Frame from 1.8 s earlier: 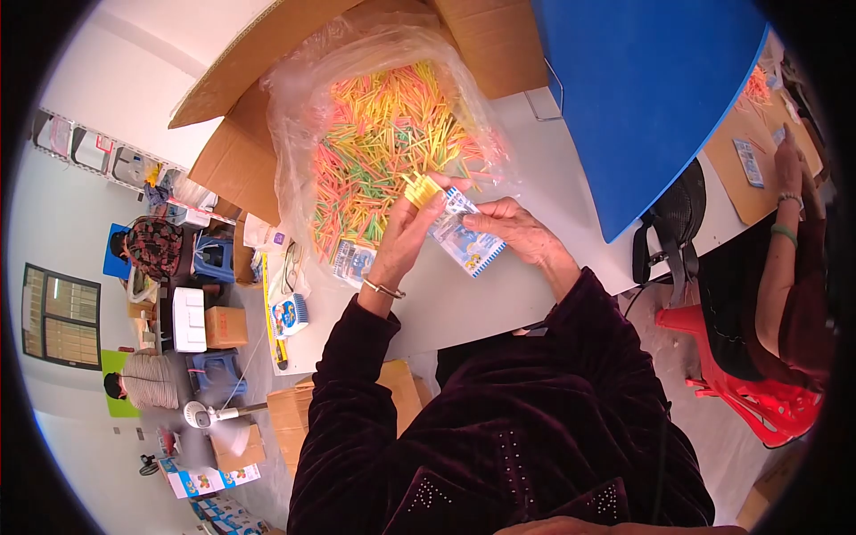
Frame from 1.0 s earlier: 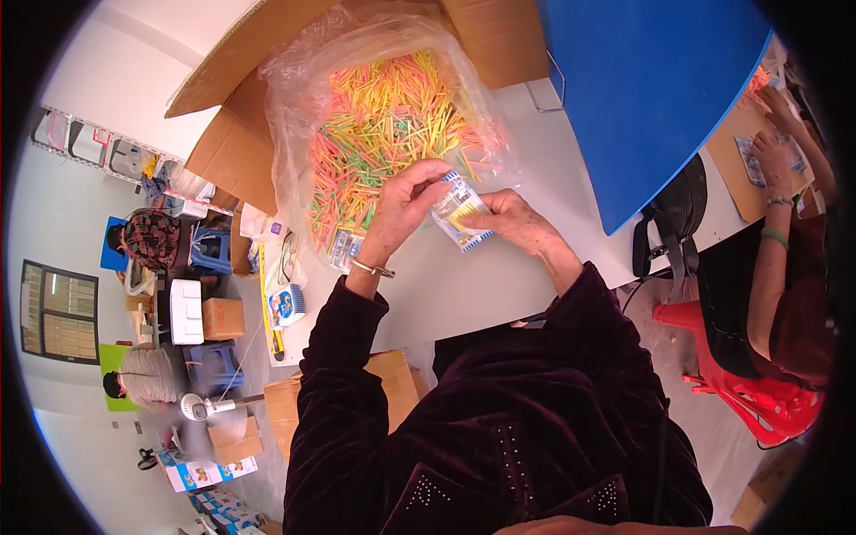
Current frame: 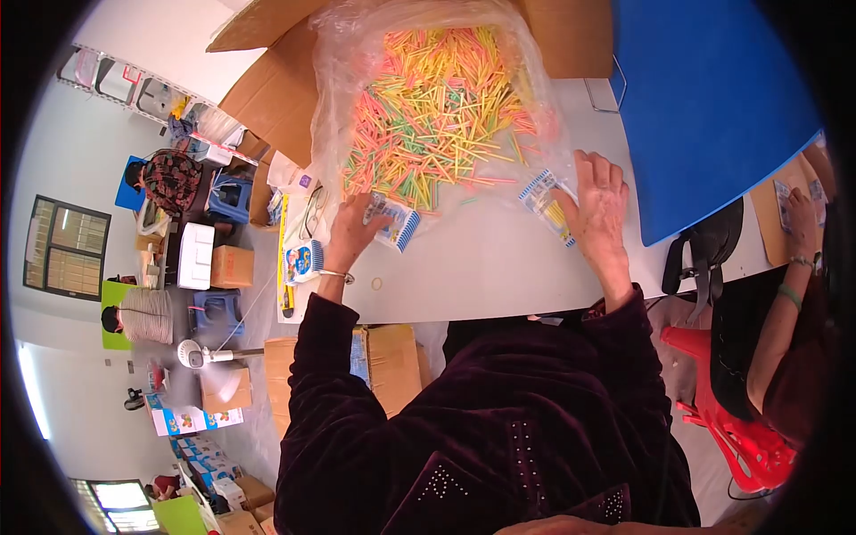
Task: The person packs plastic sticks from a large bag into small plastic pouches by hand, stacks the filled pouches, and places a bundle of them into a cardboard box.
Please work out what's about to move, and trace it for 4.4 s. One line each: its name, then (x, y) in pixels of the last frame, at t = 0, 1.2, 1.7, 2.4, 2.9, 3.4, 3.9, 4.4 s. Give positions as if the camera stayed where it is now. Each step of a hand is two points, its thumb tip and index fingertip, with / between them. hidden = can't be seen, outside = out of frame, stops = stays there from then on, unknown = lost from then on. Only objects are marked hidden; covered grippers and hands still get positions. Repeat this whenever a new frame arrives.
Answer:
small blue-and-white plastic pouch: (550, 207) (572, 208) stops
small blue-and-white plastic pouch: (392, 222) (491, 208) (483, 220) (483, 229) (484, 227) (515, 172) (528, 143) (526, 141)
bunch of yellow plastic sticks: hidden hidden hidden hidden hidden (450, 125) (473, 136) (469, 136)
left hand: (380, 213)/(371, 201) (468, 194)/(467, 184) (440, 159)/(444, 131) (448, 148)/(471, 127) (462, 143)/(474, 125) (452, 108)/(468, 117) (491, 139)/(500, 132) (491, 136)/(500, 133)
right hand: (562, 192)/(579, 153) (493, 206)/(491, 199) (493, 219)/(505, 224) (491, 228)/(502, 227) (492, 226)/(502, 227) (516, 176)/(505, 175) (525, 146)/(521, 136) (527, 143)/(520, 136)

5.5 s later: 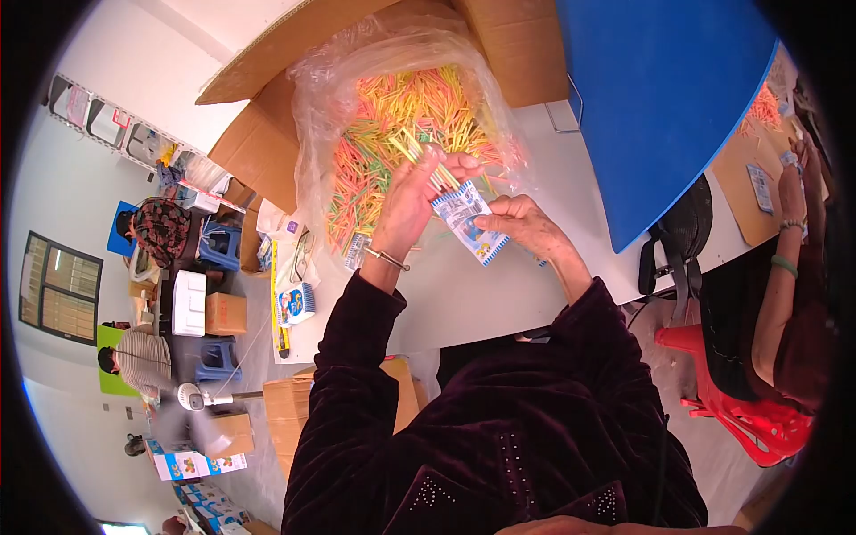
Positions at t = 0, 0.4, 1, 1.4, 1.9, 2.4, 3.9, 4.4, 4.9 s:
small blue-and-white plastic pouch: (469, 222) (474, 224) (474, 209) (476, 202) (475, 202) (486, 206) (503, 222) (508, 224) (539, 198)
bunch of yellow plastic sticks: (423, 160) (427, 170) (466, 204) (477, 212) (481, 212) (489, 215) (512, 232) (518, 233) (542, 206)
left hand: (430, 148)/(452, 155) (442, 168)/(460, 179) (470, 204)/(464, 167) (472, 196)/(457, 158) (473, 190)/(470, 173) (492, 195)/(483, 169) (494, 228)/(488, 193) (500, 227)/(494, 180) (448, 208)/(452, 199)
right hand: (478, 222)/(472, 225) (481, 224)/(476, 229) (485, 211)/(473, 210) (487, 206)/(477, 208) (480, 224)/(474, 223) (483, 224)/(478, 220) (506, 246)/(503, 237) (512, 238)/(506, 235) (538, 213)/(529, 207)

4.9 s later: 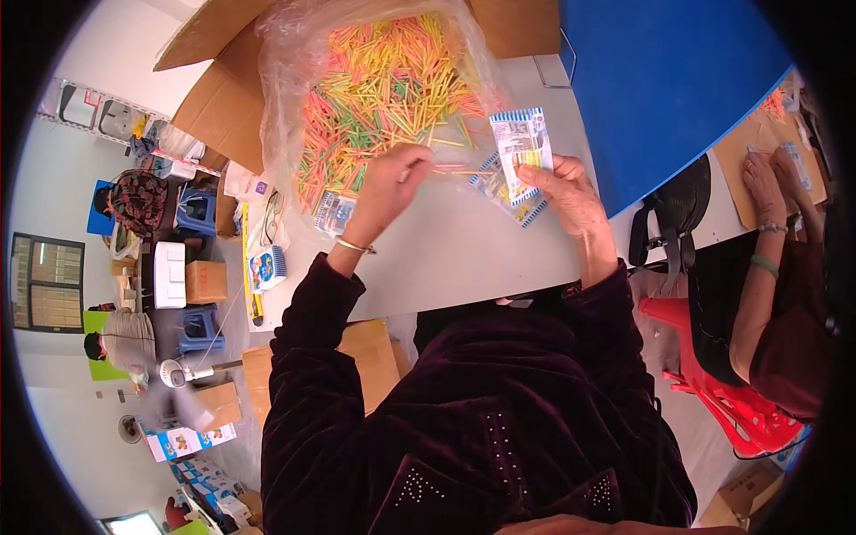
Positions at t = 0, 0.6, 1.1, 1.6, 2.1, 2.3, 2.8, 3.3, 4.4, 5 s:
small blue-and-white plastic pouch: (523, 154) (513, 160) (494, 182) (491, 191) (498, 195) (492, 190) (514, 187) stops
small blue-and-white plastic pouch: (336, 214) (336, 214) (336, 214) (336, 214) (346, 218) (346, 217) (426, 189) (438, 190) (455, 202) (412, 227)
bunch of yellow plastic sticks: (527, 162) (519, 170) (502, 192) (497, 202) (505, 201) stops
single yellow plastic stick: hidden (448, 119) (463, 136) hidden hidden hidden hidden hidden hidden hidden
left hand: (422, 162)/(425, 152) (438, 157)/(447, 129) (462, 143)/(463, 124) (467, 177)/(470, 159) (340, 220)/(327, 210) (338, 218)/(327, 212) (419, 202)/(416, 186) (428, 190)/(424, 183) (382, 181)/(364, 172) (382, 178)/(362, 168)
right hand: (522, 170)/(512, 163) (510, 180)/(499, 175) (494, 199)/(486, 191) (497, 205)/(492, 197) (507, 207)/(515, 170) (488, 206)/(495, 171) (432, 201)/(433, 195) (454, 201)/(455, 197) (469, 200)/(484, 203) (424, 217)/(428, 215)

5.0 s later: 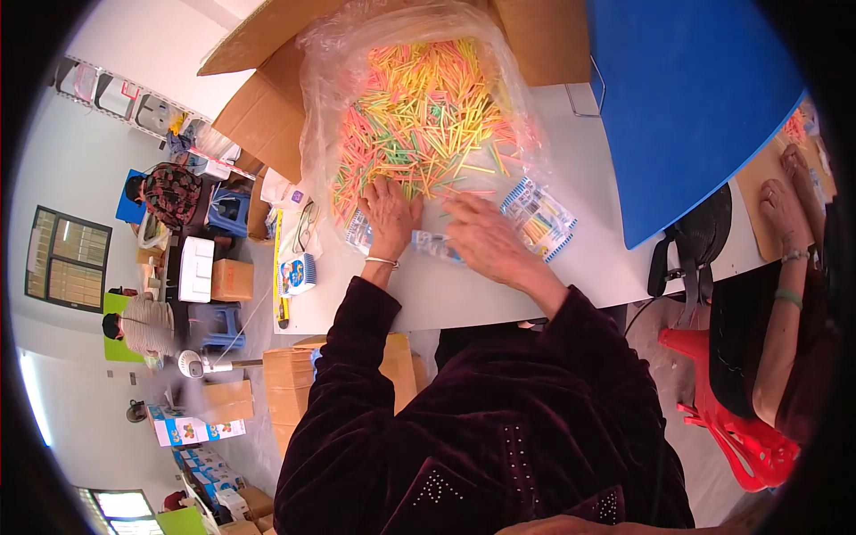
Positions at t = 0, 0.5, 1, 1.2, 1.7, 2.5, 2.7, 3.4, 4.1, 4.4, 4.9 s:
small blue-and-white plastic pouch: (441, 247) (454, 260) (456, 260) (456, 260) (457, 261) (454, 198) (465, 161) (460, 140) (449, 134) (442, 149) (452, 172)
bunch of green and yellow plastic sticks: hidden hidden hidden hidden hidden (375, 163) (409, 148) (437, 163) (411, 142) (414, 152) (407, 146)
left hand: (416, 197)/(397, 186) (412, 198)/(398, 188) (403, 195)/(390, 177) (402, 198)/(391, 175) (397, 192)/(391, 171) (374, 150)/(381, 146) (401, 135)/(410, 132) (432, 138)/(441, 134) (414, 130)/(423, 127) (405, 131)/(411, 129) (408, 129)/(412, 123)
right hand: (453, 239)/(458, 236) (462, 253)/(461, 246) (461, 252)/(462, 245) (461, 253)/(469, 250) (463, 251)/(463, 245) (460, 201)/(451, 201) (472, 160)/(464, 159) (470, 142)/(464, 136) (461, 131)/(458, 129) (458, 145)/(454, 139) (465, 168)/(461, 169)

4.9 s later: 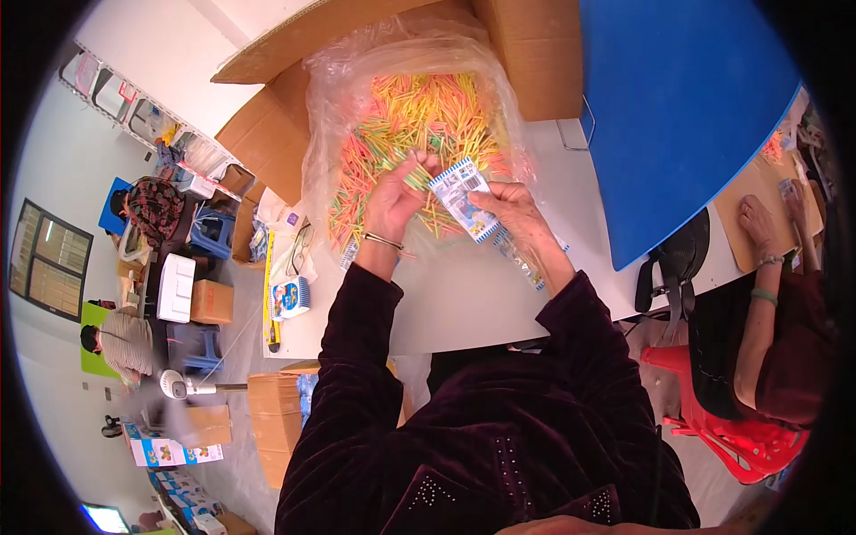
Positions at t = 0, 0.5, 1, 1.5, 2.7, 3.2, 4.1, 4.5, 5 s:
small blue-and-white plastic pouch: (465, 201) (464, 209) (474, 220) (471, 224) (469, 230) (468, 220) (470, 207) (479, 210) (492, 214)
bunch of green and yellow plastic sticks: (413, 174) (419, 171) (410, 168) (419, 176) (432, 189) (455, 195) (469, 217) (483, 219) (495, 225)
left hand: (415, 158)/(419, 153) (423, 154)/(424, 148) (419, 154)/(420, 146) (426, 160)/(432, 157) (438, 167)/(454, 173) (436, 167)/(455, 165) (465, 197)/(467, 172) (477, 202)/(476, 177) (487, 201)/(485, 179)
right hand: (471, 197)/(466, 199) (471, 204)/(464, 202) (473, 221)/(466, 224) (475, 222)/(466, 223) (474, 229)/(464, 233) (472, 217)/(461, 218) (481, 205)/(470, 205) (485, 225)/(474, 217) (494, 232)/(485, 230)

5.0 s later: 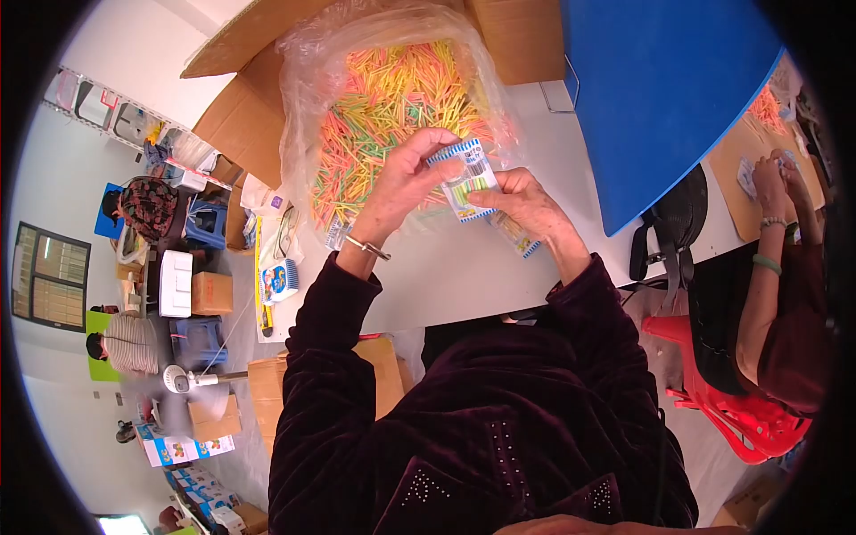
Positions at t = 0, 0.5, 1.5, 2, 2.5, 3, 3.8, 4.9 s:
small blue-and-white plastic pouch: (465, 179) (459, 198) (464, 198) (470, 190) (476, 202) (510, 217) (520, 197) (520, 197)
small blue-and-white plastic pouch: (338, 235) (338, 235) (338, 235) (338, 235) (338, 235) (338, 235) (357, 239) (433, 215)
bunch of green and yellow plastic sticks: (469, 191) (465, 207) (471, 208) (475, 199) (483, 213) (496, 209) (516, 205) (516, 205)
left hand: (461, 167)/(457, 144) (433, 165)/(436, 166) (425, 161)/(430, 157) (460, 185)/(461, 167) (470, 198)/(469, 179) (505, 243)/(505, 213) (344, 238)/(335, 233) (418, 203)/(417, 194)
right hand: (471, 199)/(463, 197) (468, 214)/(464, 214) (470, 213)/(464, 212) (477, 206)/(466, 200) (509, 175)/(501, 172) (519, 191)/(519, 179) (451, 207)/(454, 200) (445, 215)/(444, 208)

